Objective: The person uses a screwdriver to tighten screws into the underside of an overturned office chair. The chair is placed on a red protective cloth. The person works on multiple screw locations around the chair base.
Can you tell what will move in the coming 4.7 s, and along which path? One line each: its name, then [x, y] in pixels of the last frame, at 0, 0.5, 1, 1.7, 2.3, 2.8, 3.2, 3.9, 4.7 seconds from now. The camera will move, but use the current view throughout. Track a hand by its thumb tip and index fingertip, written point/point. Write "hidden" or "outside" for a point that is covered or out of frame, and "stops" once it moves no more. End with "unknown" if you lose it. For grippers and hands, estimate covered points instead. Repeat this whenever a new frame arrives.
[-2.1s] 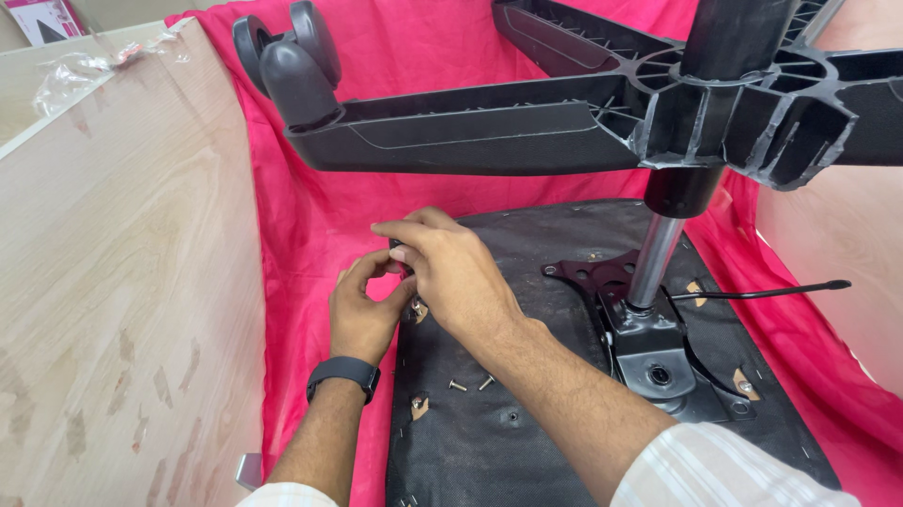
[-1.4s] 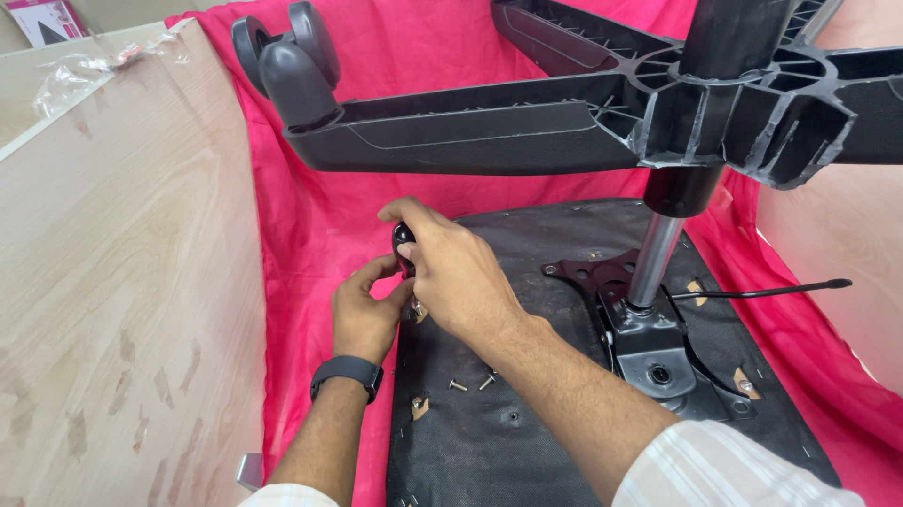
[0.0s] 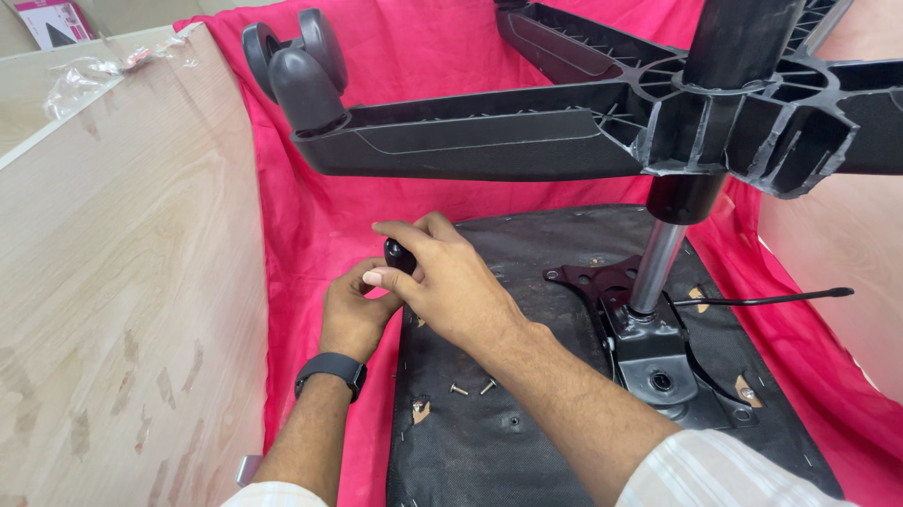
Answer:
right hand: [377, 280]/[383, 234] [395, 264]/[378, 234] [391, 257]/[381, 224] [395, 251]/[407, 218] [382, 268]/[391, 244] [384, 257]/[401, 233] [406, 241]/[386, 217] [390, 267]/[397, 231] [407, 257]/[388, 208]

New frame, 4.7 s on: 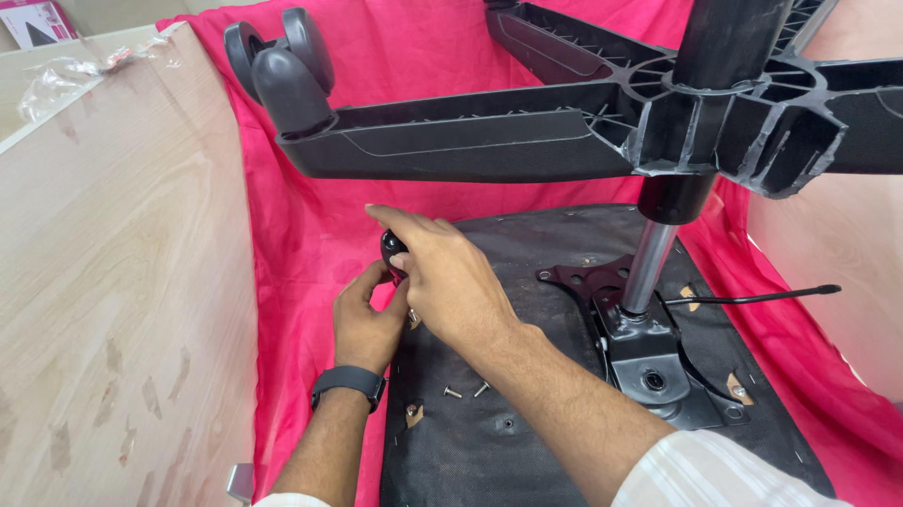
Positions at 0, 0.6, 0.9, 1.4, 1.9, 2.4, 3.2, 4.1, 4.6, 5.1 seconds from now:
left hand: [409, 281]/[400, 262] [410, 283]/[406, 268] [417, 284]/[405, 264] [415, 287]/[402, 264] [407, 291]/[390, 281] [402, 292]/[383, 272] [402, 287]/[386, 263] [396, 283]/[384, 271] [403, 290]/[390, 266] [394, 286]/[386, 273]
right hand: [397, 263]/[377, 214] [386, 257]/[371, 220] [388, 270]/[395, 226] [387, 269]/[411, 238] [367, 277]/[383, 238] [371, 271]/[386, 246] [371, 273]/[367, 261] [379, 262]/[374, 226] [393, 256]/[379, 243] [371, 268]/[360, 242]

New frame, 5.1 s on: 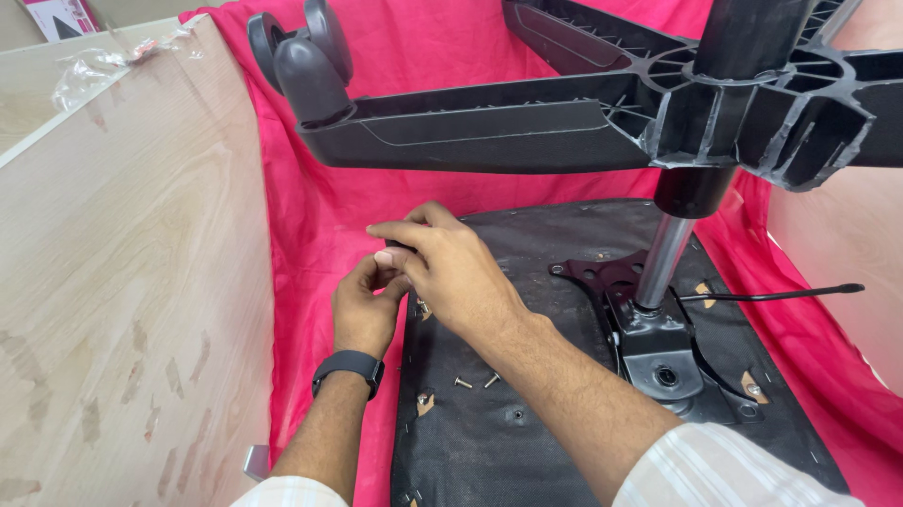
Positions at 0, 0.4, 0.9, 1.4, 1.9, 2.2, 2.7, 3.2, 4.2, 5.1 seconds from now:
left hand: [408, 276]/[401, 263] [427, 277]/[410, 269] [415, 276]/[416, 260] [415, 278]/[411, 258] [415, 278]/[411, 263] [416, 278]/[405, 268] [414, 280]/[410, 258] [419, 277]/[405, 265] [415, 276]/[408, 257] [419, 285]/[408, 256]
right hand: [387, 257]/[377, 231] [412, 243]/[398, 233] [398, 249]/[393, 223] [396, 249]/[396, 222] [402, 280]/[377, 237] [380, 254]/[377, 215] [393, 250]/[371, 216] [386, 247]/[377, 219] [396, 237]/[393, 209] [404, 246]/[386, 230]

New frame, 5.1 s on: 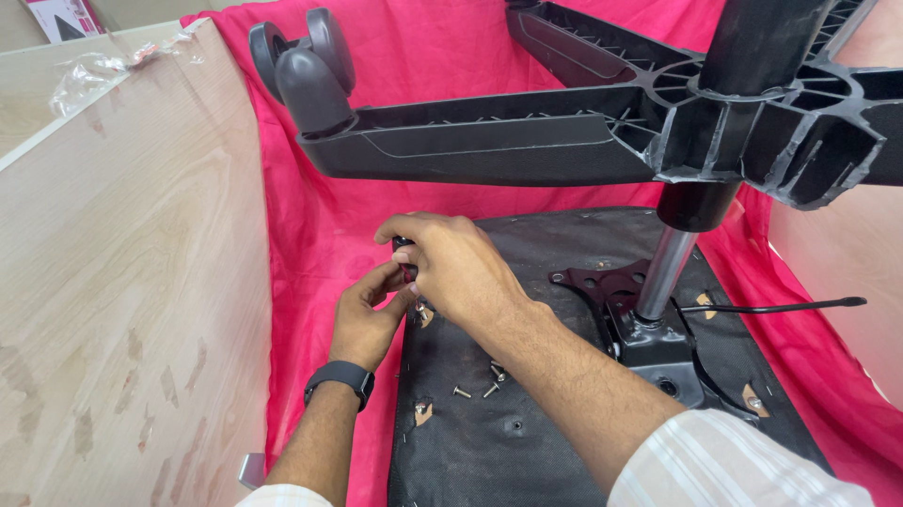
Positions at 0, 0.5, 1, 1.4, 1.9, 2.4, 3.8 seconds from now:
left hand: [417, 290]/[406, 260] [422, 295]/[414, 275] [423, 287]/[414, 262] [419, 278]/[419, 267] [408, 277]/[413, 269] [430, 282]/[413, 273] [433, 283]/[426, 258]
right hand: [402, 252]/[383, 235] [393, 254]/[404, 223] [401, 241]/[391, 212] [401, 248]/[385, 226] [387, 252]/[409, 228] [418, 246]/[398, 224] [420, 280]/[404, 258]

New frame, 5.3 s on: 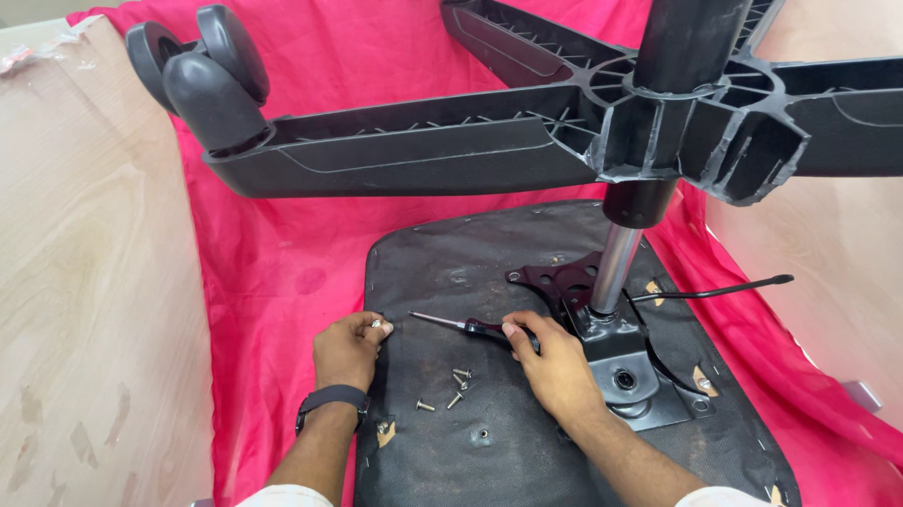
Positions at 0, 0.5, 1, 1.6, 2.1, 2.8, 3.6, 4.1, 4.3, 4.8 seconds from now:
black-handled screwdriver: [477, 328] [475, 328] [478, 331] [495, 312] [499, 322] [488, 341] [420, 364] [396, 366] [401, 358] [399, 358]
silver screw: [378, 324] [373, 320] [420, 375] hidden hidden hidden hidden hidden hidden hidden
left hand: [387, 329]/[382, 322] [365, 298]/[364, 335] [434, 372]/[422, 370] [472, 409]/[425, 359] [475, 373]/[463, 332] [443, 430]/[403, 381] [374, 470]/[386, 440] [379, 438]/[370, 413] [375, 438]/[369, 408] [382, 425]/[369, 408]
right hand: [508, 326]/[508, 320] [506, 330]/[507, 320] [495, 356]/[503, 325] [515, 337]/[521, 330] [517, 343]/[521, 332] [504, 355]/[511, 336] [399, 384]/[411, 340] [380, 390]/[408, 352] [385, 374]/[413, 342] [381, 376]/[410, 348]

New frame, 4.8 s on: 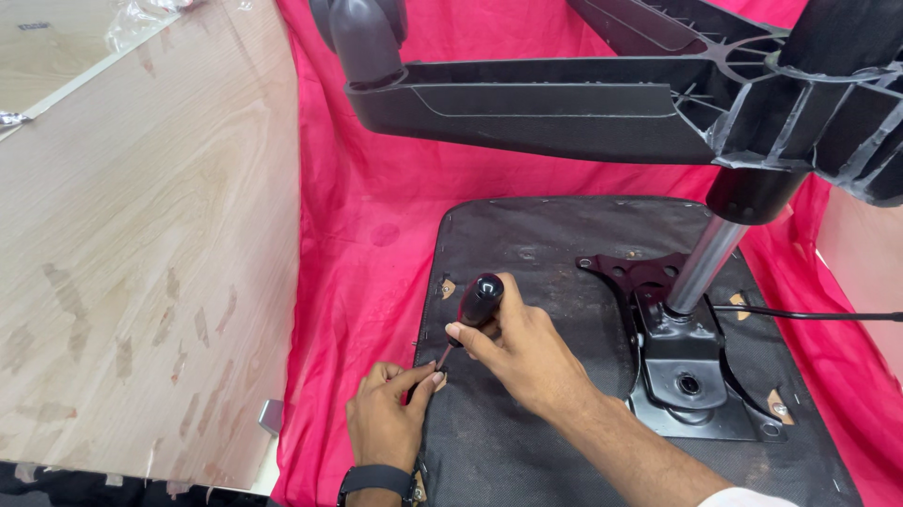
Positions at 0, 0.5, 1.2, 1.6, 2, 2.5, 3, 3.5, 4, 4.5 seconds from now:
black-handled screwdriver: [473, 314] [468, 316] [443, 318] [430, 309] [415, 324] [401, 320] [402, 320] [408, 303] [405, 306] [415, 307]
left hand: [442, 378]/[431, 361] [436, 376]/[428, 369] [435, 378]/[426, 365] [437, 378]/[425, 372] [427, 362]/[425, 347] [422, 360]/[426, 358] [424, 351]/[421, 344] [435, 341]/[411, 314] [430, 330]/[421, 322] [425, 326]/[416, 300]
right hand: [455, 327]/[484, 308] [450, 334]/[476, 311] [427, 342]/[432, 304] [426, 334]/[439, 309] [414, 347]/[428, 316] [374, 345]/[405, 307] [385, 342]/[396, 311] [393, 306]/[393, 256] [386, 308]/[381, 279] [380, 304]/[408, 301]

